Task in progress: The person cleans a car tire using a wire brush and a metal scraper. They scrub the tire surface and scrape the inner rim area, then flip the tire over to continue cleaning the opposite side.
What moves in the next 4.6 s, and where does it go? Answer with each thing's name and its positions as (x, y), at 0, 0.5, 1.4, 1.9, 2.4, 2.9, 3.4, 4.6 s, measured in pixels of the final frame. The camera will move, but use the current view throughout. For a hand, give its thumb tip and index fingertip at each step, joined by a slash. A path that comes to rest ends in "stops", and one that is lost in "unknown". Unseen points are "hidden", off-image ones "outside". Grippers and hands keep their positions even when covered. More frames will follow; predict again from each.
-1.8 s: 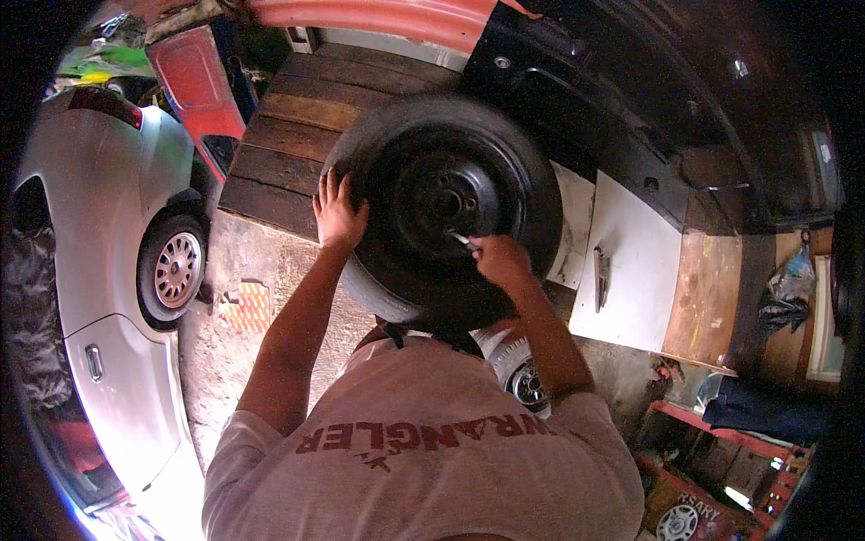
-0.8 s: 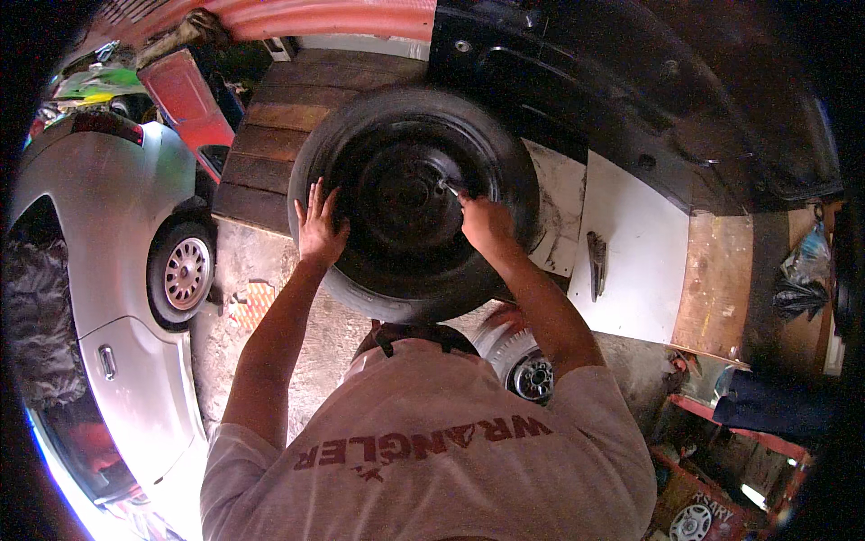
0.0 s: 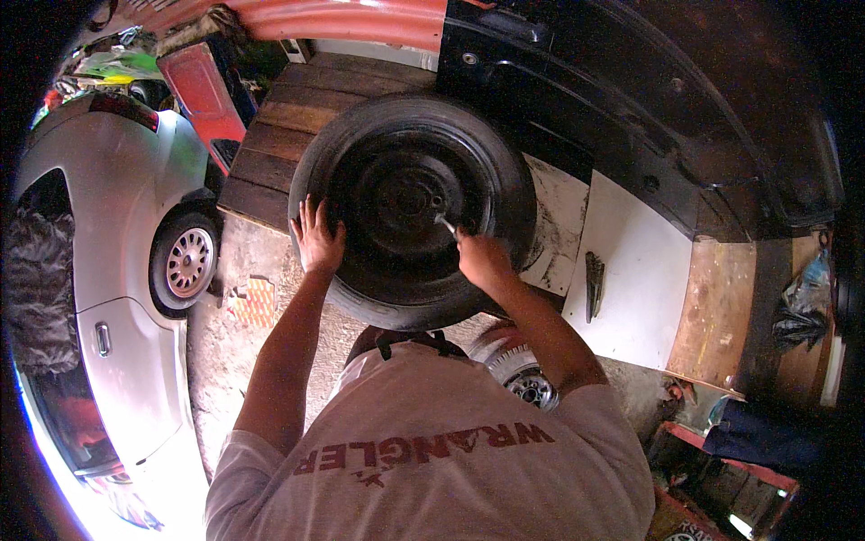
small metal-handled scraping brush: (450, 227) (449, 219) (450, 197) (449, 196) (448, 208) (453, 211) (425, 185) (435, 187)
right hand: (460, 247)/(458, 230) (460, 238)/(462, 224) (453, 213)/(459, 202) (448, 211)/(455, 199) (451, 222)/(457, 211) (458, 230)/(465, 216) (431, 203)/(430, 183) (437, 207)/(443, 190)

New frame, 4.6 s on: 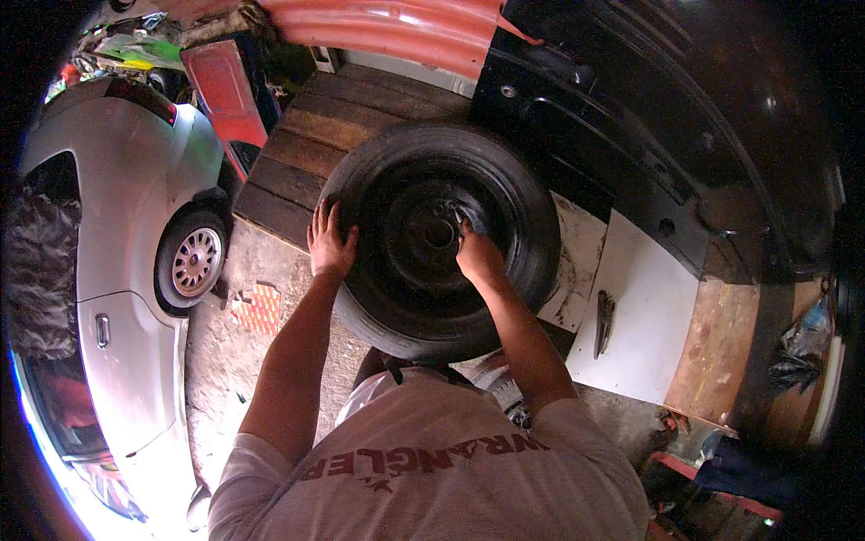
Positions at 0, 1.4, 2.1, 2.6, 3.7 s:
small metal-handled scraping brush: (459, 219) (460, 224) (481, 237) stops
right hand: (460, 240)/(467, 222) (464, 242)/(469, 222) (481, 251)/(486, 233) (474, 246)/(479, 228) (479, 256)/(481, 235)

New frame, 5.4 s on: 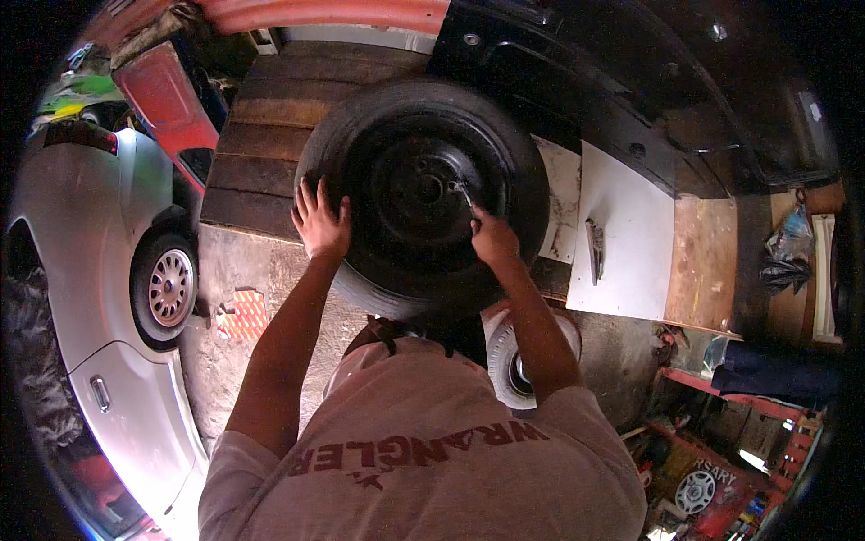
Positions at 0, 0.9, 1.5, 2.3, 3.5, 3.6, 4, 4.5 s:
small metal-handled scraping brush: (469, 200) (469, 192) (469, 196) (450, 225) (595, 254) (596, 251) (586, 246) (597, 243)
right hand: (475, 226)/(474, 207) (472, 218)/(472, 198) (474, 224)/(473, 207) (455, 243)/(457, 224) (583, 271)/(585, 265) (586, 272)/(591, 266) (585, 264)/(590, 257) (584, 262)/(597, 252)

